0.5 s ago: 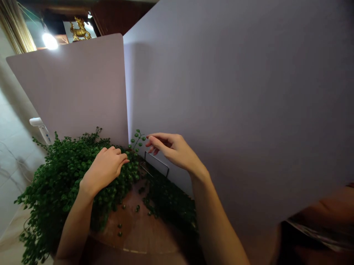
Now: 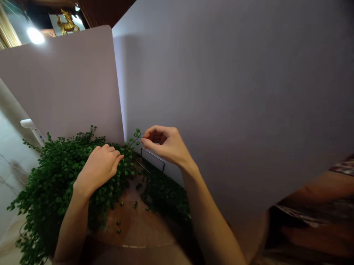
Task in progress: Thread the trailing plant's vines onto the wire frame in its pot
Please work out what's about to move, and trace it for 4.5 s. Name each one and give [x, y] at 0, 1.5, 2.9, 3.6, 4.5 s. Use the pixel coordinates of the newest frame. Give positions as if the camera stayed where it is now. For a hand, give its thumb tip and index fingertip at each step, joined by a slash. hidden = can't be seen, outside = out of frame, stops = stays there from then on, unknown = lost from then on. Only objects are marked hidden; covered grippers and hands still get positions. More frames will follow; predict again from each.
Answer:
green vine with round leaves: [134, 140] [133, 152] [122, 151] [123, 149] [129, 168]
left hand: [123, 157]/[119, 161] [120, 164]/[117, 170] [116, 167]/[111, 175] [117, 168]/[114, 174] [109, 175]/[112, 184]
right hand: [142, 141]/[145, 141] [145, 145]/[141, 146] [143, 146]/[148, 150] [127, 153]/[130, 151] [147, 141]/[145, 143]

